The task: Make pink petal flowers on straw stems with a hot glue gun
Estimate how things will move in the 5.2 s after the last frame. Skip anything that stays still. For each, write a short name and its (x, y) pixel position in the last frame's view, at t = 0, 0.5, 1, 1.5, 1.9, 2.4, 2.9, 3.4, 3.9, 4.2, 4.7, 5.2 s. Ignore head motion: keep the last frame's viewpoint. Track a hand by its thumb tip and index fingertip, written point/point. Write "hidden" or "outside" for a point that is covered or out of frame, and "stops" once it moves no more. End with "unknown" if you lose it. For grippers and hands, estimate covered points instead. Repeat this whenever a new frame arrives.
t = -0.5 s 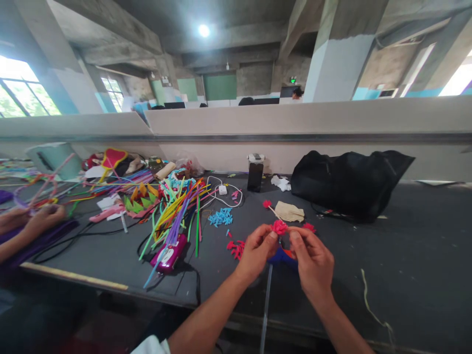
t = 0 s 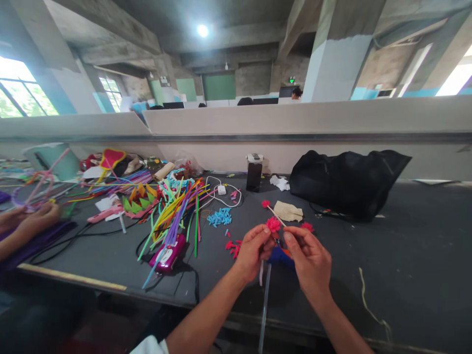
pink petal flower on a straw stem: (274, 226) (279, 232) (279, 232) (272, 227) (276, 231) (278, 235) (277, 231) (273, 229) (279, 234) stops
left hand: (272, 229)/(274, 238) (275, 234)/(274, 244) (276, 235)/(277, 240) (271, 230)/(270, 238) (274, 235)/(273, 239) (275, 238)/(273, 246) (275, 236)/(275, 244) (271, 234)/(271, 243) (275, 237)/(273, 247) (275, 237)/(273, 248) (278, 236)/(278, 240) (277, 236)/(278, 239)
right hand: (287, 236)/(285, 230) (286, 237)/(284, 238) (287, 236)/(283, 238) (291, 235)/(288, 232) (286, 236)/(284, 233) (287, 237)/(284, 241) (294, 234)/(287, 232) (287, 236)/(285, 233) (286, 238)/(282, 240) (285, 237)/(282, 241) (288, 237)/(285, 237) (288, 237)/(286, 233)

